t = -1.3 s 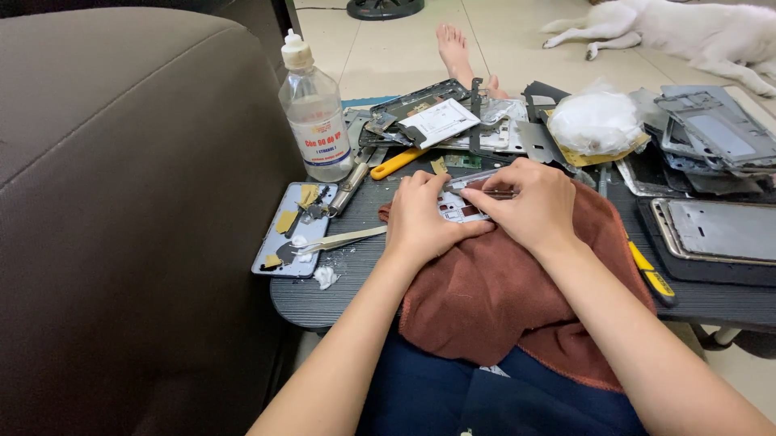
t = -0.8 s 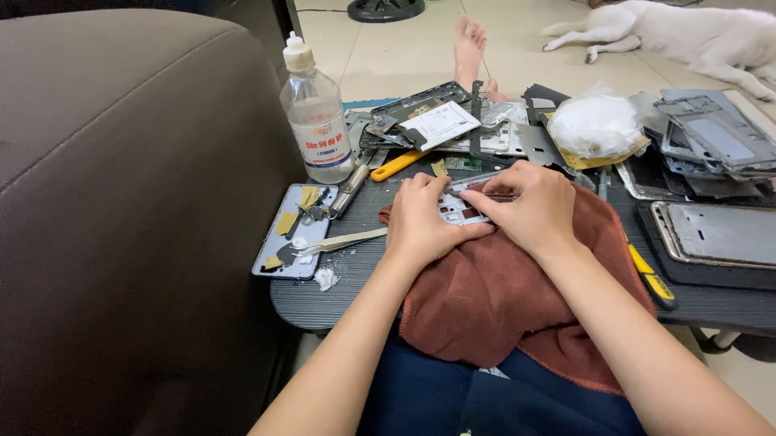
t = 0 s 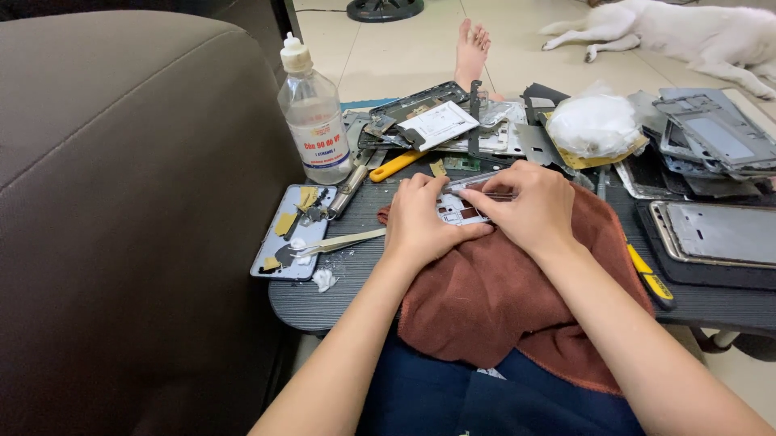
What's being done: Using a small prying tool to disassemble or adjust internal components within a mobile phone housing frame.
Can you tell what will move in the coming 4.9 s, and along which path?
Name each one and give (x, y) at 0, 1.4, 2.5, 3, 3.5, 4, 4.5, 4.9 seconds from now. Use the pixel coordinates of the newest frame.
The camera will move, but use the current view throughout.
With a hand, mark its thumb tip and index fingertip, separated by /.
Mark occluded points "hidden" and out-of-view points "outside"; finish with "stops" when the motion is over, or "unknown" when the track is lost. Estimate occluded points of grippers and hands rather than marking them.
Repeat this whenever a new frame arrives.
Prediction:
metal prying tool: (487, 194) (487, 191) (490, 192) (491, 193) (492, 190) (501, 185) (504, 182) (508, 170)
right hand: (468, 195)/(487, 194) (469, 194)/(487, 194) (470, 193)/(487, 194) (470, 193)/(488, 194) (473, 190)/(491, 191) (481, 180)/(500, 185) (489, 180)/(502, 184) (508, 171)/(520, 176)

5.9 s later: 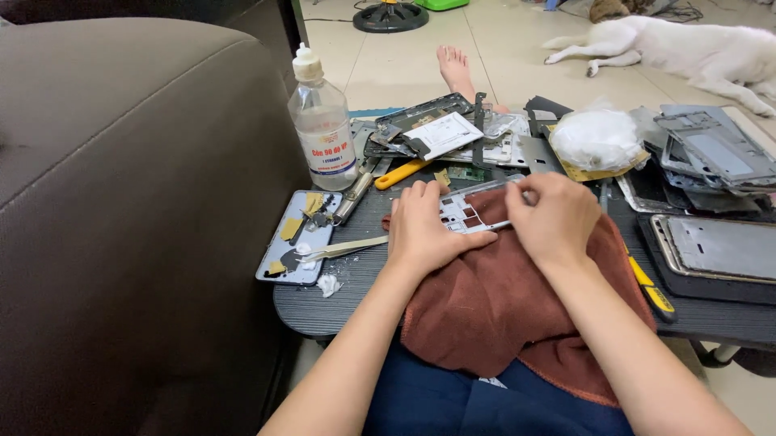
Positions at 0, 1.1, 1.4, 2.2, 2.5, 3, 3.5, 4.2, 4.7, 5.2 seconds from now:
silver phone midframe: (484, 203) (489, 204) (489, 205) (487, 205) (487, 205) (485, 200) (455, 182) stops
metal prying tool: (518, 179) (544, 185) (560, 196) (565, 202) (565, 202) (564, 201) (544, 168) (502, 214) (513, 200) (519, 203)
left hand: (489, 242)/(444, 197) (489, 238)/(443, 195) (488, 238)/(442, 194) (487, 240)/(444, 194) (486, 239)/(444, 191) (483, 237)/(447, 176) (457, 220)/(417, 165) (457, 224)/(414, 170) stops
right hand: (514, 187)/(520, 194) (556, 188)/(561, 192) (546, 190)/(563, 196) (550, 193)/(571, 197) (548, 192)/(568, 196) (548, 193)/(567, 195) (550, 172)/(549, 169) (494, 203)/(516, 215) (507, 202)/(507, 180) (516, 206)/(512, 193)

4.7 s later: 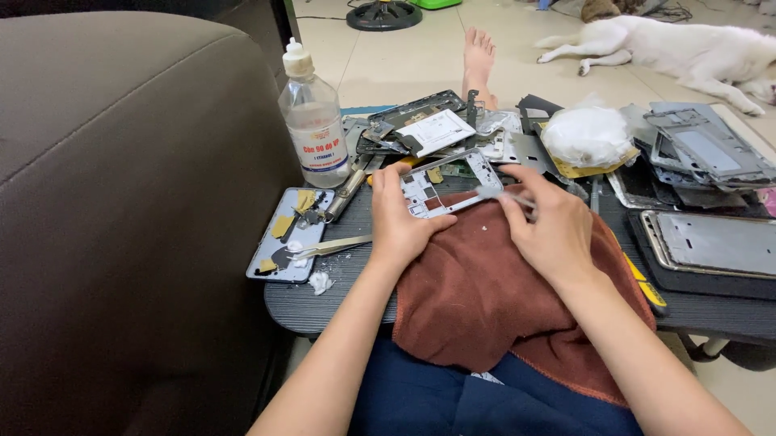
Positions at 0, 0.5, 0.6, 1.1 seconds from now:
right hand: (502, 199)/(502, 177) (510, 203)/(507, 190) (508, 204)/(502, 190) (499, 209)/(492, 195)

